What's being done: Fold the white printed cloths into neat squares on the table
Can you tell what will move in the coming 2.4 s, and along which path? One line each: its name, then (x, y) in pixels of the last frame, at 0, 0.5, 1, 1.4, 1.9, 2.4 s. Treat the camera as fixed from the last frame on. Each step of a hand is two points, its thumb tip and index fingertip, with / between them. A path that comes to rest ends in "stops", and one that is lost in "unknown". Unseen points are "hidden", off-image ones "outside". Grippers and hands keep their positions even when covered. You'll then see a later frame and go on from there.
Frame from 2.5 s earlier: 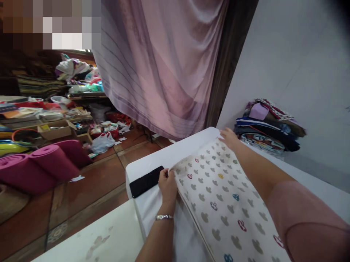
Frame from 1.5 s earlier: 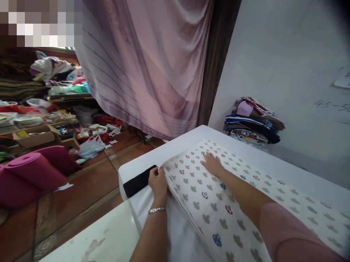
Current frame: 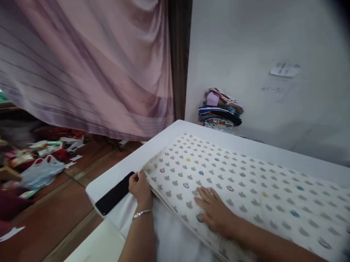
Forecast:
white printed cloth: (249, 195) (277, 217) (284, 228) (285, 232) (267, 215) (254, 200)
left hand: (142, 172)/(140, 173) (145, 172)/(144, 173) (160, 185)/(155, 184) (166, 204)/(161, 194) (181, 205)/(171, 192) outside
right hand: (199, 218)/(193, 199) outside outside outside outside outside

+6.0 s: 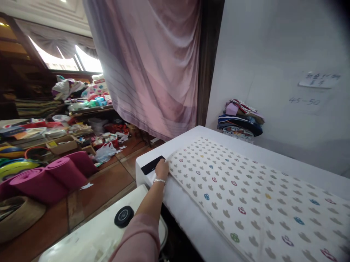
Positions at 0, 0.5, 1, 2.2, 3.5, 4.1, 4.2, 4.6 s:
white printed cloth: (254, 200) (255, 199) (264, 204) (257, 206) (244, 188) (246, 189) (248, 189) (253, 191)
left hand: (167, 162)/(167, 162) (173, 159)/(171, 158) (182, 162)/(178, 158) (241, 151)/(242, 152) (212, 141)/(208, 139) (204, 138)/(201, 136) (207, 140)/(204, 137) (216, 158)/(215, 152)

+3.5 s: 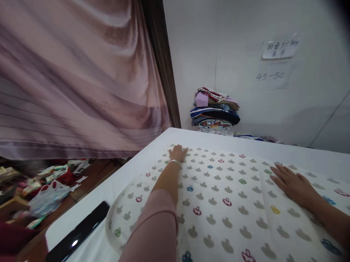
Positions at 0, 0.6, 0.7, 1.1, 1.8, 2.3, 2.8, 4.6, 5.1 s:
white printed cloth: (241, 207) (244, 210) (247, 211) (254, 216) (251, 222) (251, 220) (249, 212) (273, 226) (280, 230)
left hand: (187, 148)/(182, 146) (176, 147)/(172, 144) (179, 150)/(176, 145) (195, 176)/(193, 164) (211, 209)/(211, 189) (229, 216)/(228, 197) (256, 176)/(255, 168) (189, 244)/(188, 222) (139, 226)/(132, 214)

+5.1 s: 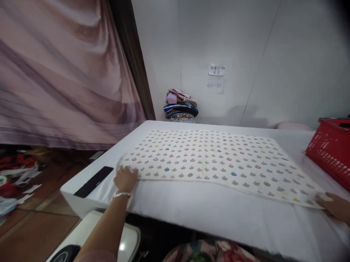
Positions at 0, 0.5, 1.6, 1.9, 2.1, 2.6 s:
left hand: (136, 169)/(129, 168) (158, 170)/(157, 167) (198, 183)/(200, 183) (197, 186)/(200, 187) (199, 186)/(200, 186) (180, 183)/(183, 182)

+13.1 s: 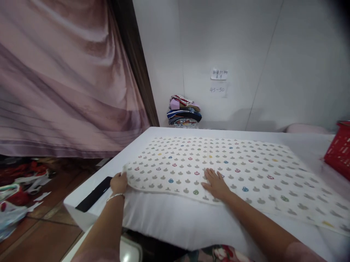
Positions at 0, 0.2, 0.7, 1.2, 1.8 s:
white printed cloth: (211, 166) (216, 166) (247, 163) (247, 165) (251, 165)
left hand: (126, 172)/(125, 174) (151, 149)/(151, 150) (276, 183)/(277, 180) (245, 188)/(251, 182) (239, 189)/(245, 186)
right hand: (203, 182)/(204, 172) (208, 174)/(209, 166) (281, 170)/(263, 173) (267, 182)/(267, 178) (348, 199)/(346, 195)

